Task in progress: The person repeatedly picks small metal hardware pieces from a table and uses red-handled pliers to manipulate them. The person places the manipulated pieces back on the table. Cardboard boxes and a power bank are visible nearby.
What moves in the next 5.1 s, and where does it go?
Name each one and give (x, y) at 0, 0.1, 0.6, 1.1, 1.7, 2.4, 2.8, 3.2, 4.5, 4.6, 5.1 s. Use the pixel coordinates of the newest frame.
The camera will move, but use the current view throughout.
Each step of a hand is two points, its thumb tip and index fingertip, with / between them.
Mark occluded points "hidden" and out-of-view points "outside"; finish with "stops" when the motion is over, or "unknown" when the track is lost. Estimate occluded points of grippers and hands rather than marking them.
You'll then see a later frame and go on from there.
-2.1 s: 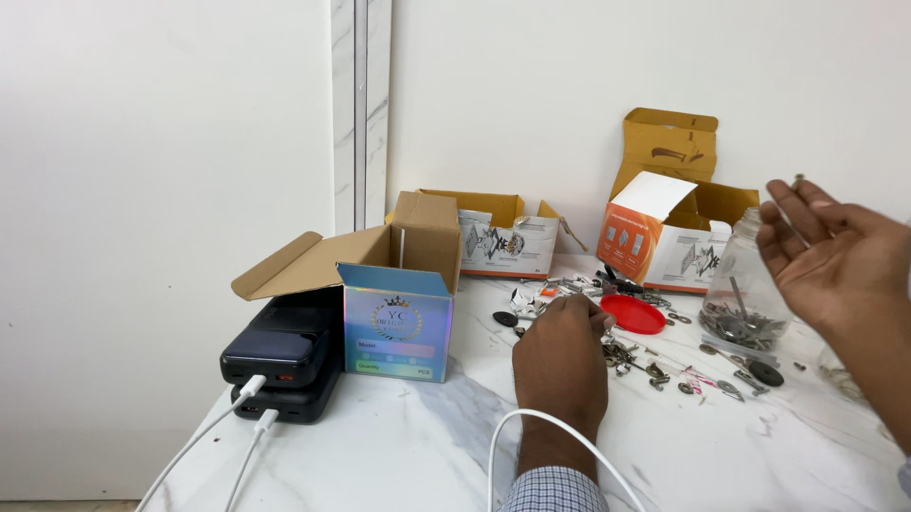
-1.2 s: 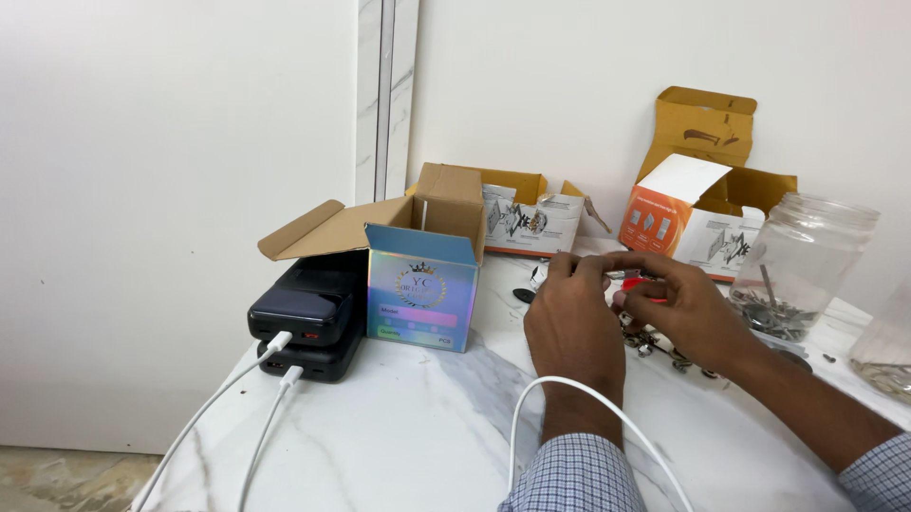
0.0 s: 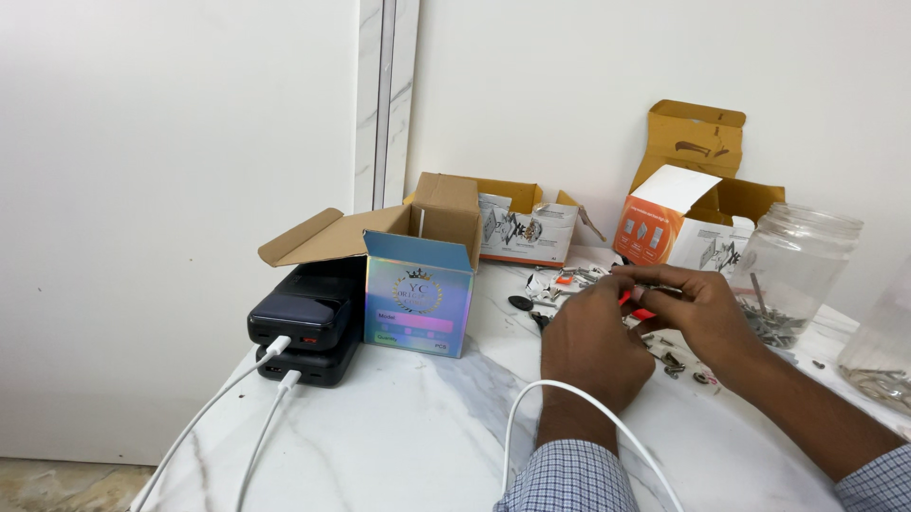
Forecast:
left hand: (633, 335)/(626, 294) (629, 336)/(630, 287) (619, 328)/(607, 299) (609, 342)/(598, 330) (594, 338)/(542, 315) (594, 344)/(573, 342) (597, 353)/(576, 335) (610, 314)/(576, 284) (644, 321)/(597, 253) (635, 294)/(571, 250) (573, 279)/(584, 282)
right hand: (638, 294)/(617, 276) (641, 291)/(617, 270) (654, 281)/(631, 255) (815, 214)/(810, 179) (634, 318)/(625, 284) (600, 336)/(582, 317) (609, 328)/(597, 316) (629, 301)/(625, 291) (653, 301)/(625, 288) (650, 296)/(620, 289) (609, 336)/(591, 303)

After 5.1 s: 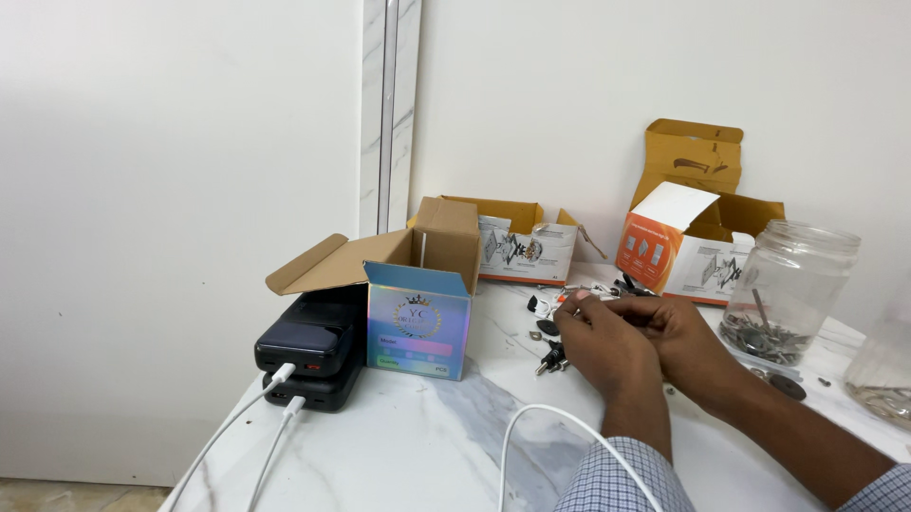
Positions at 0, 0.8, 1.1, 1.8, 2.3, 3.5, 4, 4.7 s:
left hand: (574, 288)/(586, 290) (561, 322)/(598, 300) (575, 319)/(603, 302) (569, 282)/(571, 310) (583, 302)/(578, 342) (581, 303)/(572, 328) (572, 301)/(567, 336) (560, 306)/(587, 316)
right hand: (612, 345)/(593, 311) (603, 333)/(578, 318) (634, 309)/(608, 291) (646, 297)/(639, 267) (629, 308)/(624, 302) (653, 300)/(627, 300) (886, 222)/(838, 221) (598, 327)/(581, 307)

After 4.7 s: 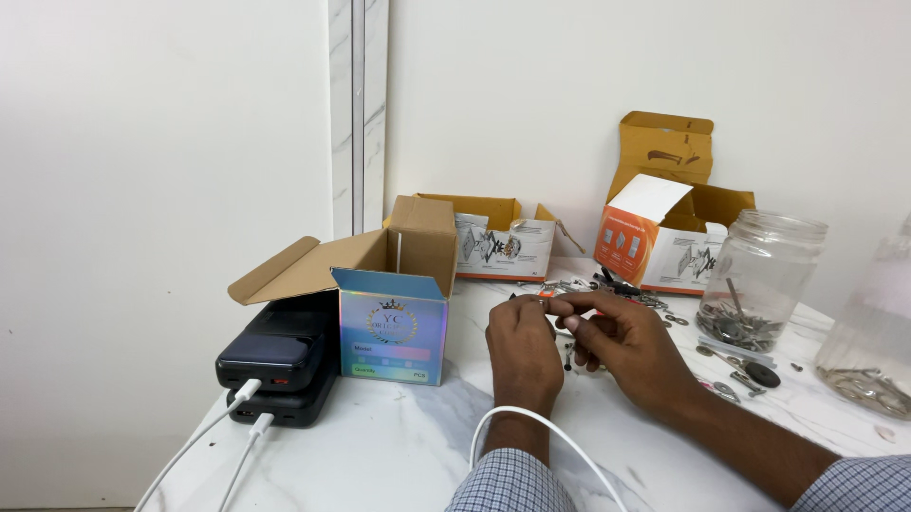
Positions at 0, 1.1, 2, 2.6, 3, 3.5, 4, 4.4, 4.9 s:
small metal fastener: hidden (578, 302) (582, 306) (737, 204) (776, 207) hidden hidden hidden hidden
left hand: (535, 306)/(562, 314) (571, 309)/(568, 307) (573, 294)/(573, 293) (555, 309)/(583, 320) (540, 304)/(579, 321) (535, 317)/(577, 336) (545, 331)/(568, 333) (522, 294)/(542, 284) (476, 292)/(514, 268)
right hand: (574, 325)/(556, 305) (587, 310)/(584, 302) (596, 318)/(591, 310) (786, 231)/(745, 200) (834, 224)/(780, 217) (828, 210)/(781, 217) (659, 276)/(648, 261) (598, 316)/(582, 294) (578, 326)/(574, 300)

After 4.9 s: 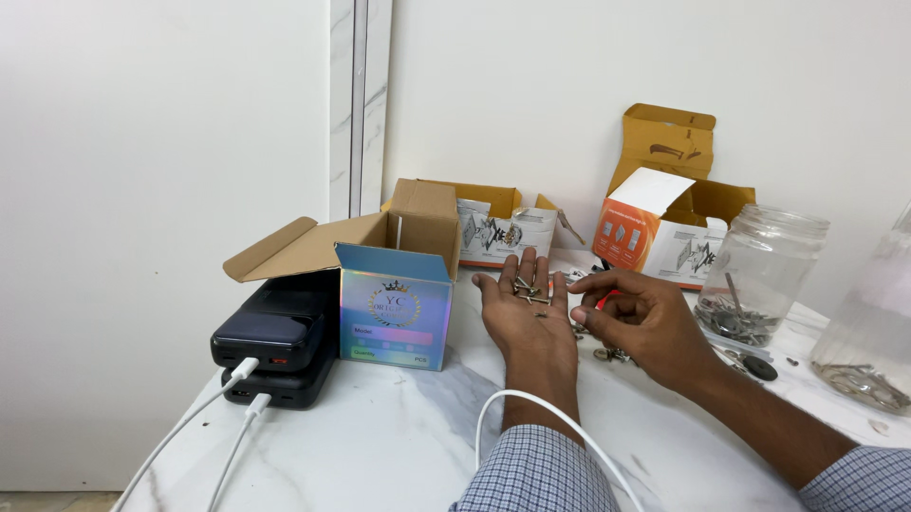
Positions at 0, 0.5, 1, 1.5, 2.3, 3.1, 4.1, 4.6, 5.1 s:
handful of metal screws: (530, 292) (535, 290) (546, 299) (546, 305) (535, 321) (546, 295) (532, 294) stops
thin silver screw: hidden hidden hidden hidden hidden hidden (560, 297) (685, 241) hidden
left hand: (476, 281)/(513, 259) (473, 282)/(523, 267) (497, 279)/(540, 270) (501, 274)/(544, 268) (515, 299)/(546, 274) (481, 271)/(537, 265) (488, 268)/(524, 262) (490, 270)/(517, 261) (482, 270)/(524, 255)
right hand: (579, 317)/(574, 291) (565, 325)/(548, 296) (576, 331)/(561, 318) (574, 338)/(569, 322) (760, 202)/(748, 204) (585, 304)/(580, 287) (578, 307)/(577, 303) (698, 249)/(690, 254) (671, 208)/(657, 215)

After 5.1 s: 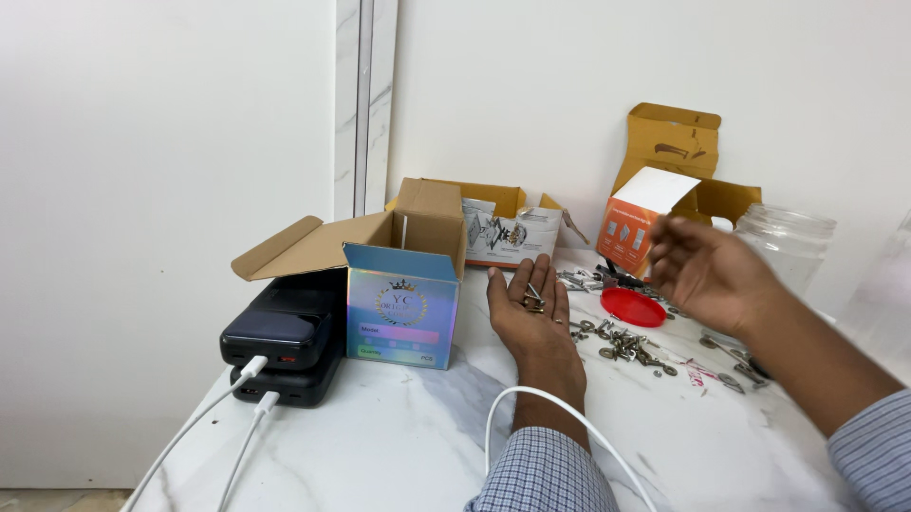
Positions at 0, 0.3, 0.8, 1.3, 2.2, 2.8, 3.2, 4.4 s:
handful of metal screws: (532, 299) (543, 297) (549, 290) (556, 292) (515, 289) (521, 303) hidden hidden
silver screw with washer: hidden hidden hidden hidden (599, 399) (584, 314) (590, 290) (638, 279)
left hand: (489, 274)/(530, 261) (494, 269)/(536, 260) (486, 266)/(541, 260) (500, 265)/(553, 267) (488, 256)/(516, 249) (507, 279)/(527, 265) (534, 300)/(553, 274) (573, 303)/(567, 283)
right hand: (677, 219)/(663, 226) (592, 288)/(582, 278) (567, 322)/(564, 302) (576, 320)/(566, 305) (597, 376)/(588, 384) (593, 306)/(587, 311) (610, 293)/(597, 287) (655, 285)/(648, 274)

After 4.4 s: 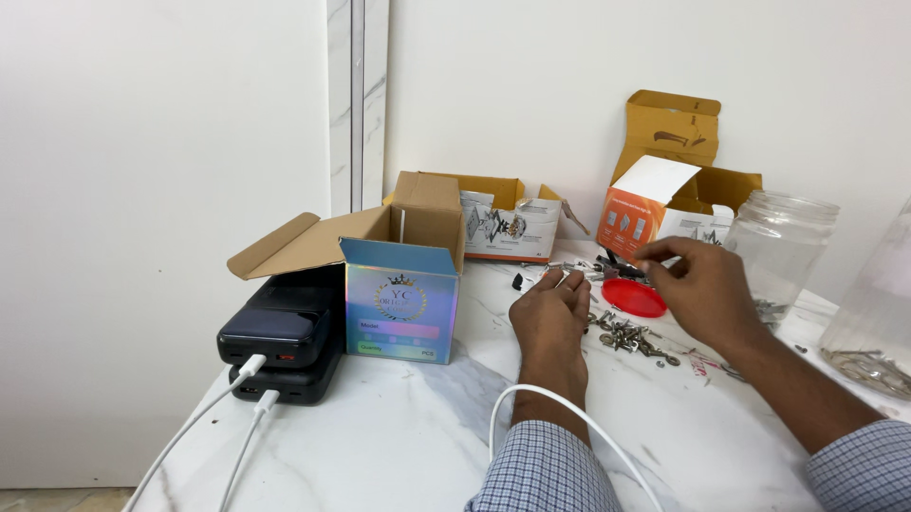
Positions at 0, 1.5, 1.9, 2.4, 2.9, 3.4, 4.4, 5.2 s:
silver screw with washer: (636, 265) (643, 276) (621, 276) (623, 273) (620, 277) (621, 277) (620, 281) (639, 284)
left hand: (571, 291)/(565, 271) (566, 279)/(588, 275) (596, 271)/(608, 283) (613, 276)/(612, 285) (616, 279)/(611, 281) (617, 282)/(612, 279) (614, 286)/(611, 283) (624, 303)/(618, 320)
right hand: (654, 270)/(647, 259) (664, 284)/(657, 277) (645, 280)/(630, 271) (646, 274)/(633, 264) (640, 280)/(625, 276) (641, 276)/(624, 281) (637, 279)/(620, 281) (655, 279)/(637, 279)

